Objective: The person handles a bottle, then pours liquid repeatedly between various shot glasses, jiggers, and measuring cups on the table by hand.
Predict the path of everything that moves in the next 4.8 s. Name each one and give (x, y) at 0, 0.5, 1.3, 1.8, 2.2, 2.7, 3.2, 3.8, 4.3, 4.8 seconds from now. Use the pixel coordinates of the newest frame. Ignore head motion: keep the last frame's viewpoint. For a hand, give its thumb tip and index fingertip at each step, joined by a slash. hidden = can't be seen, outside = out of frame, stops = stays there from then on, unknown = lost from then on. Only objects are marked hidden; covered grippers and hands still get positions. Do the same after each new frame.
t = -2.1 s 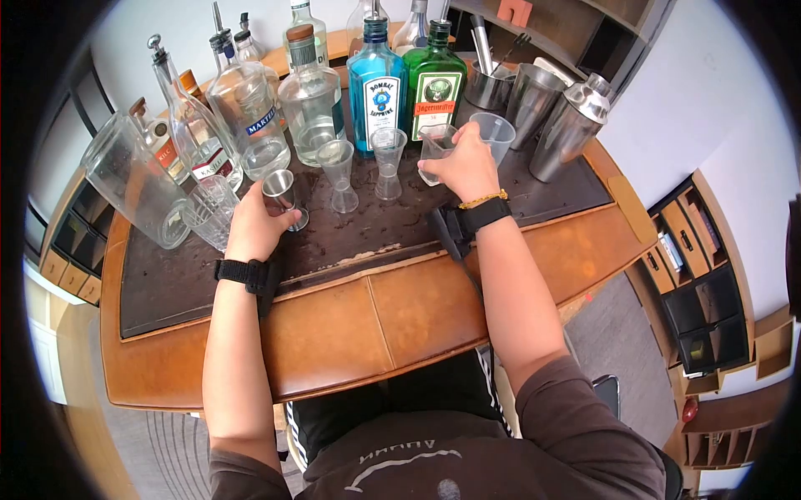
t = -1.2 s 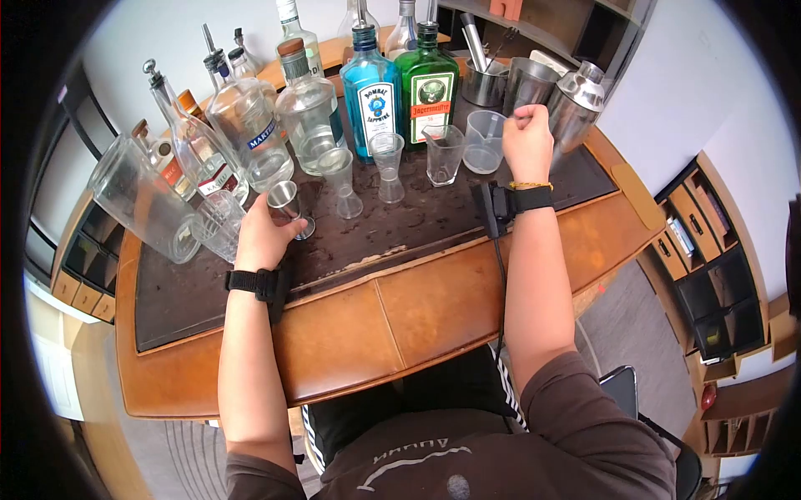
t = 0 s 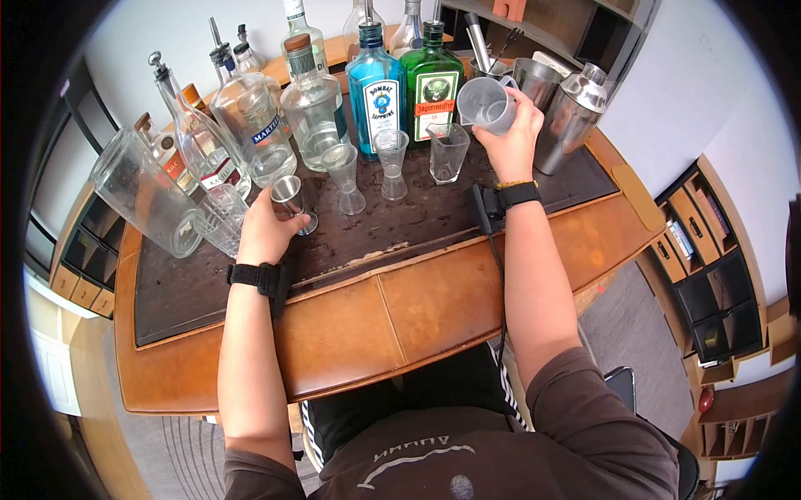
translucent plastic measuring cup: (487, 106) (480, 104) (476, 103) (476, 103) (477, 103) (479, 102) (475, 103) (488, 105) (492, 137) (467, 135)
right hand: (479, 130)/(509, 89) (480, 125)/(500, 84) (480, 123)/(495, 81) (482, 123)/(494, 80) (484, 119)/(493, 79) (491, 117)/(489, 77) (493, 117)/(474, 78) (482, 125)/(519, 90) (475, 152)/(522, 130) (459, 120)/(482, 83)

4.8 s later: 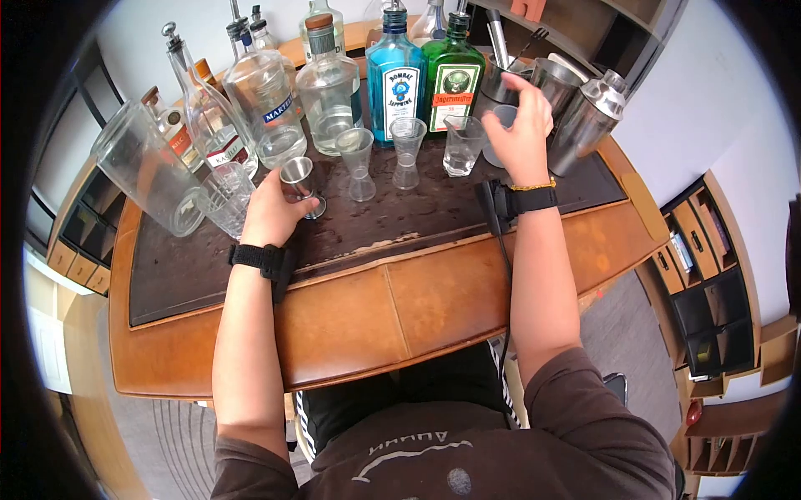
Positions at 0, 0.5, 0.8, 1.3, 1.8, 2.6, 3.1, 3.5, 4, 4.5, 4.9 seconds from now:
square clear shot glass: (463, 146) (461, 146) (468, 117) (459, 112) (443, 113) (442, 113) (440, 114) (440, 114) (438, 113) (438, 108) (464, 131)
right hand: (478, 114)/(505, 78) (448, 159)/(477, 131) (449, 130)/(481, 106) (440, 115)/(465, 84) (429, 128)/(446, 84) (430, 135)/(433, 88) (430, 136)/(426, 90) (431, 138)/(425, 92) (434, 136)/(418, 94) (435, 130)/(425, 88) (444, 123)/(482, 106)

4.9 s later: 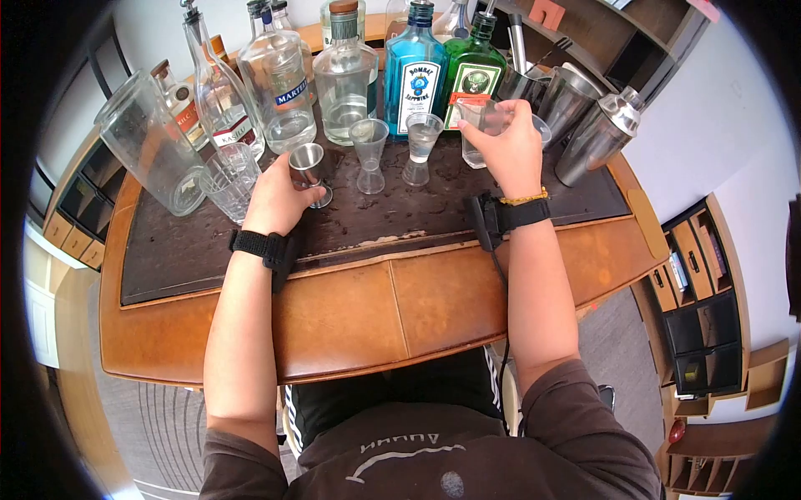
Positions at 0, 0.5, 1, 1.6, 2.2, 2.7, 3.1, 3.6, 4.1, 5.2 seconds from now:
square clear shot glass: (481, 132) (472, 145) (464, 152) stops
clear plastic jigger: (421, 149) (421, 149) (421, 149) (415, 146) (414, 136) (412, 139) (412, 138) (408, 132) (403, 129) (401, 123)
stainless steel jigger: (310, 174) (311, 174) (312, 175) (314, 174) (314, 170) (320, 163) (325, 153) (324, 153) (326, 156) (327, 160)
left hand: (320, 193)/(305, 168) (320, 193)/(304, 163) (319, 193)/(306, 167) (322, 194)/(307, 174) (319, 184)/(303, 165) (318, 178)/(308, 154) (315, 176)/(308, 149) (317, 177)/(310, 148) (320, 179)/(312, 149) (319, 184)/(313, 153)
right hand: (462, 122)/(500, 110) (458, 144)/(502, 128) (453, 115)/(473, 94) (406, 146)/(427, 113) (405, 136)/(435, 87) (397, 139)/(431, 92) (397, 137)/(432, 105) (393, 138)/(421, 99) (388, 143)/(405, 103) (395, 138)/(395, 99)

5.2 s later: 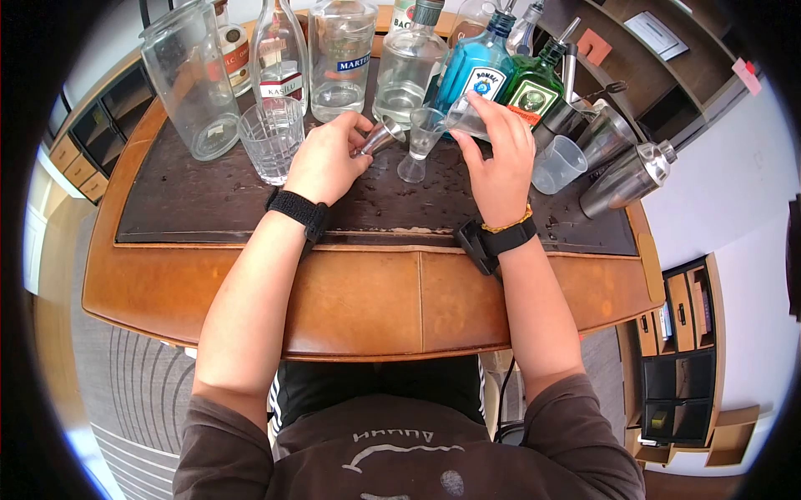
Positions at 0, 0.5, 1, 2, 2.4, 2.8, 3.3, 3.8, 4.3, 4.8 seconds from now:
clear plastic jigger: (473, 121) (476, 121) (482, 121) (475, 147) hidden hidden hidden hidden hidden hidden
clear plastic jigger: (419, 145) (419, 145) (419, 145) (419, 145) (419, 145) (418, 142) (442, 124) (439, 126) (431, 129) (429, 128)
right hand: (457, 134)/(471, 96) (456, 135)/(461, 96) (458, 133)/(459, 99) (469, 137)/(502, 110) (426, 139)/(458, 105) (408, 142)/(445, 97) (425, 132)/(458, 90) (421, 137)/(459, 88) (413, 145)/(437, 95) (416, 145)/(426, 96)

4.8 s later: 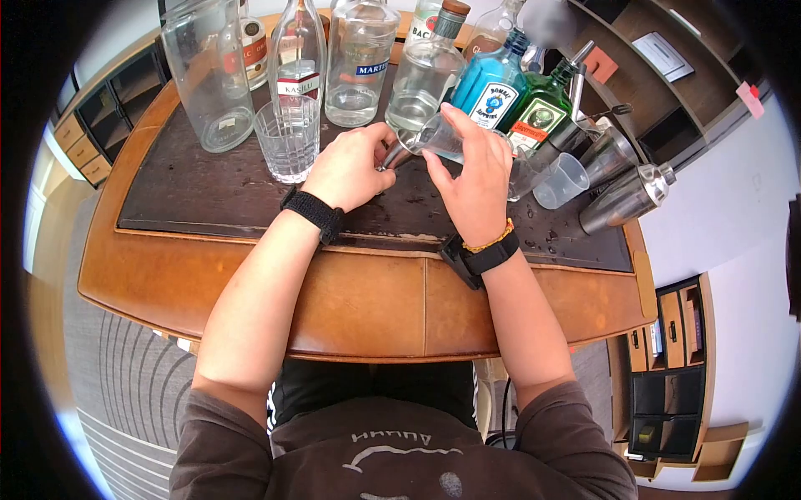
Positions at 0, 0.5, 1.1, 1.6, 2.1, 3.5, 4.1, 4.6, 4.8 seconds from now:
stainless steel jigger: (398, 152) (398, 155) (396, 162) (395, 163) (380, 133) (266, 71) (262, 75) (261, 76) (256, 76)
left hand: (387, 173)/(384, 144) (387, 176)/(383, 149) (389, 177)/(387, 152) (389, 177)/(392, 146) (380, 151)/(376, 113) (272, 88)/(251, 65) (265, 93)/(251, 69) stops
right hand: (430, 154)/(446, 108) (436, 158)/(439, 111) (435, 156)/(430, 112) (436, 149)/(451, 109) (433, 150)/(472, 106) stops

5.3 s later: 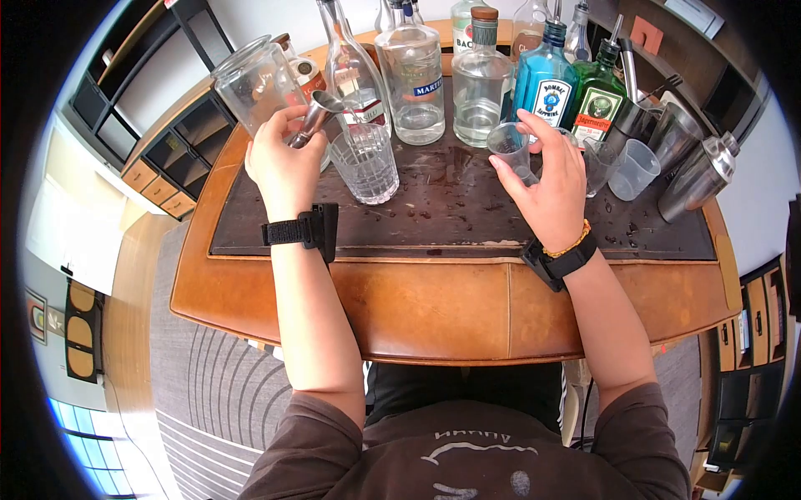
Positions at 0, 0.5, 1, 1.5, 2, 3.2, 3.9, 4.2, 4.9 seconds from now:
clear plastic jigger: (511, 155) (510, 156) (509, 158) (509, 160) (513, 162) (523, 169) stops
stainless steel jigger: (314, 120) (315, 128) (318, 124) (323, 130) (365, 103) (451, 171) stops
left hand: (317, 133)/(303, 110) (308, 141)/(307, 117) (316, 142)/(314, 122) (306, 141)/(316, 120) (384, 118)/(357, 100) (444, 146)/(415, 110) outside outside (406, 487)/(349, 490)
right hand: (498, 160)/(521, 114) (498, 161)/(520, 114) (495, 163)/(521, 113) (496, 163)/(522, 111) (500, 161)/(527, 111) (512, 165)/(537, 117) stops

